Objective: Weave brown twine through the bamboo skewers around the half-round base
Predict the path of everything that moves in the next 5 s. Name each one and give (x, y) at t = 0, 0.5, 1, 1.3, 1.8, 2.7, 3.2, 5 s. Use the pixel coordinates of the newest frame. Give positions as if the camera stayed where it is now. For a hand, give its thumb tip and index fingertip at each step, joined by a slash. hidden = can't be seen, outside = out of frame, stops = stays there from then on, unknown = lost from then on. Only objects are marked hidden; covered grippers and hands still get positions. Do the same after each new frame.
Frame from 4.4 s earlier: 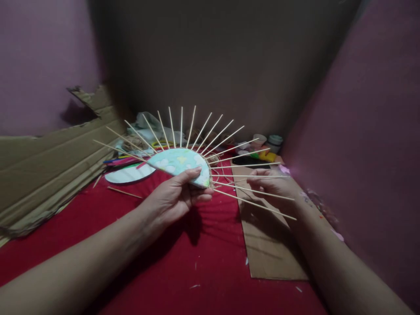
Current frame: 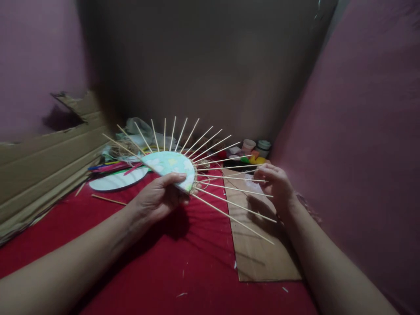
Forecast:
half-round patterned base with bamboo skewers: (173, 167) (176, 168) (192, 182) (188, 179) (189, 182) (187, 180) (182, 177) (190, 183)
brown twine strand: (217, 179) (220, 182) (219, 184) (219, 185) (217, 189) (216, 188) (219, 178) (215, 179)
left hand: (188, 179)/(185, 171) (186, 179)/(189, 174) (199, 199)/(210, 201) (197, 193)/(210, 194) (199, 199)/(211, 193) (199, 194)/(204, 178) (194, 192)/(197, 180) (198, 201)/(208, 195)

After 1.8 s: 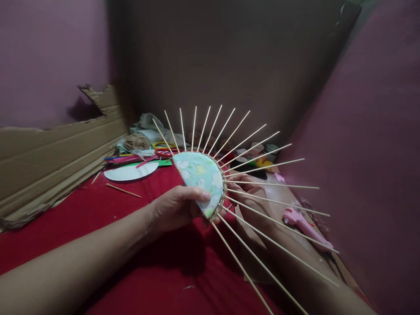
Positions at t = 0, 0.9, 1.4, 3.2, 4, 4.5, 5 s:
half-round patterned base with bamboo skewers: (201, 179) (198, 178) (194, 175) (202, 181) (205, 185) (203, 184) (199, 180)
brown twine strand: (228, 189) (225, 188) (227, 178) (225, 179) (228, 186) (226, 185) (226, 183)
left hand: (211, 197)/(222, 193) (210, 192)/(215, 177) (205, 190)/(207, 178) (209, 199)/(219, 194) (214, 207)/(225, 195) (213, 202)/(219, 182) (210, 198)/(213, 186)
right hand: (226, 181)/(228, 185) (231, 183)/(229, 183) (253, 172)/(250, 174) (236, 183)/(235, 162) (225, 185)/(228, 189) (225, 188)/(228, 188) (242, 178)/(243, 181)

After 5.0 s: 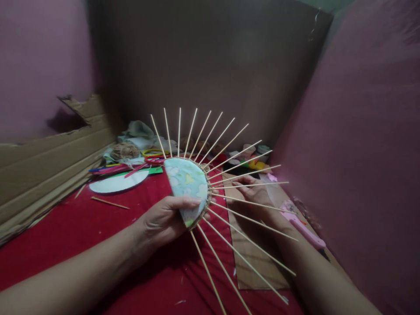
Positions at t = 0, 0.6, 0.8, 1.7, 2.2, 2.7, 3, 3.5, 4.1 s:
half-round patterned base with bamboo skewers: (188, 187) (189, 188) (188, 187) (187, 187) (186, 186) (195, 192) (197, 196) (194, 190) (193, 192)
brown twine strand: (217, 187) (225, 180) (226, 179) (220, 180) (216, 181) (219, 190) stops
left hand: (200, 204)/(203, 192) (197, 205)/(201, 192) (196, 205)/(202, 187) (193, 204)/(203, 189) (192, 208)/(205, 196) (199, 213)/(212, 198) (201, 215)/(215, 200) (204, 206)/(213, 195) (201, 210)/(211, 199)
right hand: (233, 182)/(234, 184) (260, 169)/(258, 171) (265, 167)/(264, 168) unknown

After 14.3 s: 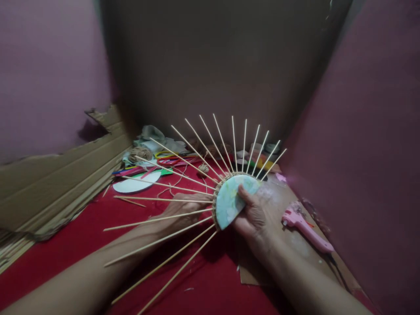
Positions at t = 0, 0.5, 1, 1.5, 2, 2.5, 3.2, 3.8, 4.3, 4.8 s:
half-round patterned base with bamboo skewers: (234, 196) (235, 193) (242, 189) (247, 184) (253, 181) (258, 178) (241, 187) (228, 195) (229, 193) (240, 187)
brown twine strand: hidden hidden (174, 184) (188, 188) (187, 188) (187, 188) (198, 190) (191, 186) (189, 183) (195, 185)
right hand: (237, 186)/(236, 182) (235, 193)/(236, 184) (242, 186)/(242, 180) (245, 182)/(248, 175) (249, 179)/(256, 171) (254, 175)/(260, 166) (241, 183)/(244, 176) (230, 194)/(224, 193) (220, 203)/(219, 203) (229, 197)/(229, 194)

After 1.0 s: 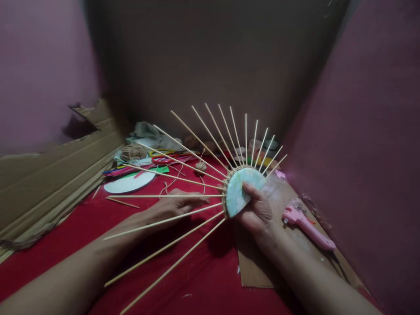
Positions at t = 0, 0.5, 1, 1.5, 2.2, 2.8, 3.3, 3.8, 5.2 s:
half-round patterned base with bamboo skewers: (241, 187) (246, 182) (253, 178) (258, 176) (240, 185) (227, 194) (228, 193) (239, 186) (254, 176)
brown twine strand: (169, 184) (184, 188) (183, 187) (183, 188) (195, 189) (186, 185) (185, 182) (191, 185) (184, 190)
left hand: (199, 210)/(207, 201) (177, 177)/(176, 181) (172, 178)/(168, 181) (171, 174)/(172, 162) (199, 194)/(208, 191) (203, 207)/(214, 202) (208, 205)/(216, 202) (200, 214)/(201, 218) (150, 192)/(152, 194)
right hand: (241, 185)/(241, 178) (245, 180)/(248, 172) (249, 177)/(255, 169) (253, 172)/(259, 163) (240, 182)/(243, 173) (229, 193)/(223, 193) (218, 204)/(218, 204) (228, 196)/(228, 193) (235, 182)/(240, 173)

